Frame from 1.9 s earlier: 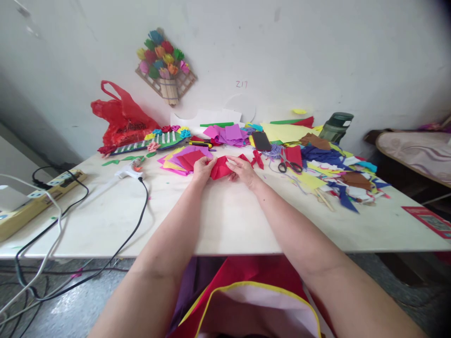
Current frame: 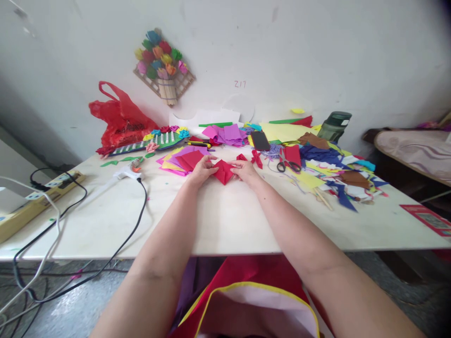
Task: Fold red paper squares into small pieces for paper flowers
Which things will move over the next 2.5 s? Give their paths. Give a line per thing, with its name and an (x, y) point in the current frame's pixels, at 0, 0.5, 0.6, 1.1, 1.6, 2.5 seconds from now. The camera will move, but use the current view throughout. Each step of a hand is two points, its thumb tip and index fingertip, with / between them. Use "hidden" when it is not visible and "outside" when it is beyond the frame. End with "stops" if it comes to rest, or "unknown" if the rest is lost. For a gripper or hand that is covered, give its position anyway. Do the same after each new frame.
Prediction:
left hand: (220, 169)/(217, 160) (218, 173)/(220, 169) (218, 174)/(220, 170) (218, 174)/(219, 169) (212, 176)/(221, 174) (216, 180)/(221, 179)
right hand: (231, 170)/(227, 163) (231, 173)/(228, 174) (231, 174)/(229, 175) (229, 177)/(222, 174) (228, 178)/(222, 177) (229, 180)/(223, 179)

